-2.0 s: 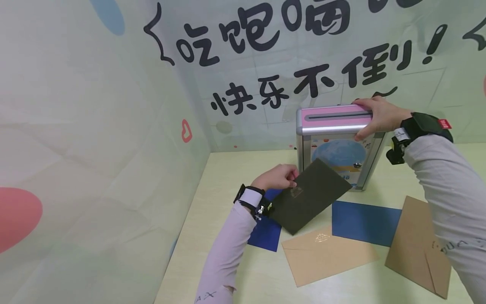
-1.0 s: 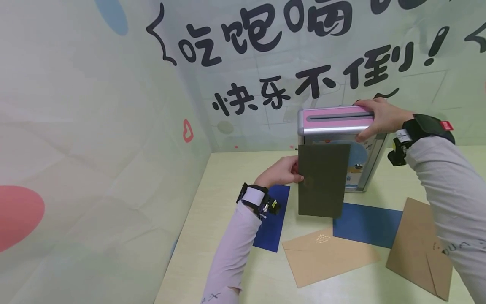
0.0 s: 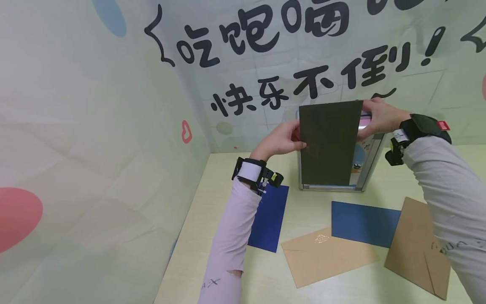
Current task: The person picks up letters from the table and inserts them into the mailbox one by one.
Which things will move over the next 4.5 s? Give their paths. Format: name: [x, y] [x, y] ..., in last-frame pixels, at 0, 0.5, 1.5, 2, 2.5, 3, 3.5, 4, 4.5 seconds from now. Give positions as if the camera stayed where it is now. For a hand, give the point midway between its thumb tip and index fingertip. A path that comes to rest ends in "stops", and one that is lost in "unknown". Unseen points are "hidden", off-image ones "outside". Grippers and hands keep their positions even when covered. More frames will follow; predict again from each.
black envelope: [329, 144] [333, 126] [333, 79] [337, 67] [337, 63] [340, 70] [341, 79] [342, 94] [341, 105]
left hand: [300, 141] [304, 124] [302, 83] [304, 72] [306, 69] [308, 72] [311, 82] [311, 95] [310, 106]

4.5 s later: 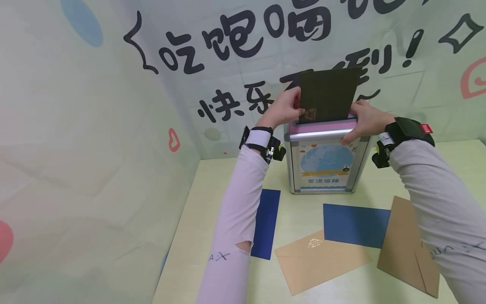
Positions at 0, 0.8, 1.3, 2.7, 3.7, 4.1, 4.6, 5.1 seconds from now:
left hand: [296, 109] [299, 115] [300, 103] [260, 147] unknown

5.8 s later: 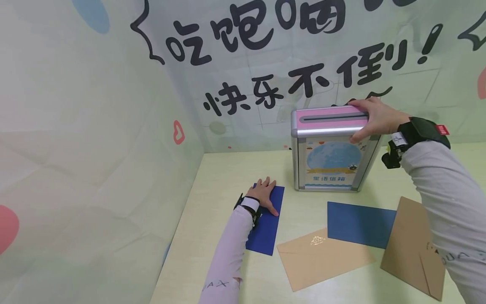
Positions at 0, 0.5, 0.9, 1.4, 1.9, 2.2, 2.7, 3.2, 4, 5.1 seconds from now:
dark royal blue envelope: [265, 220] [265, 218] [264, 217] [260, 214] [245, 200] [241, 192] [235, 168] [235, 146] [239, 111] [251, 59]
left hand: [273, 195] [273, 194] [271, 192] [261, 183] [246, 166] [240, 159] [232, 140] [229, 120] [202, 105] [209, 84]

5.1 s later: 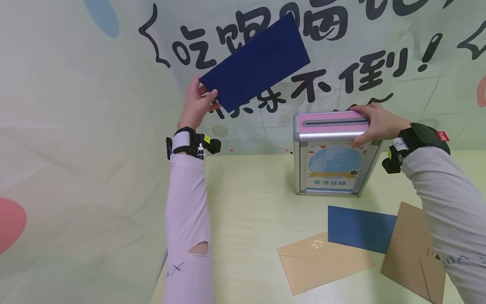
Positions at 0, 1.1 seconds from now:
dark royal blue envelope: [256, 64] [286, 65]
left hand: [214, 87] [240, 43]

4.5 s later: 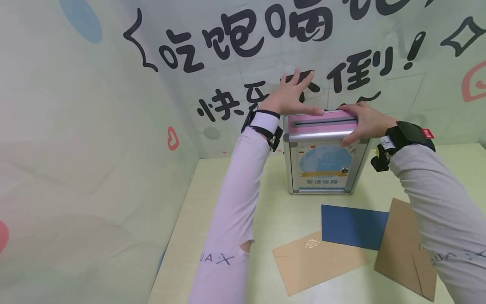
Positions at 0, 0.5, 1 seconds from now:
left hand: [312, 94] [298, 126] [299, 130]

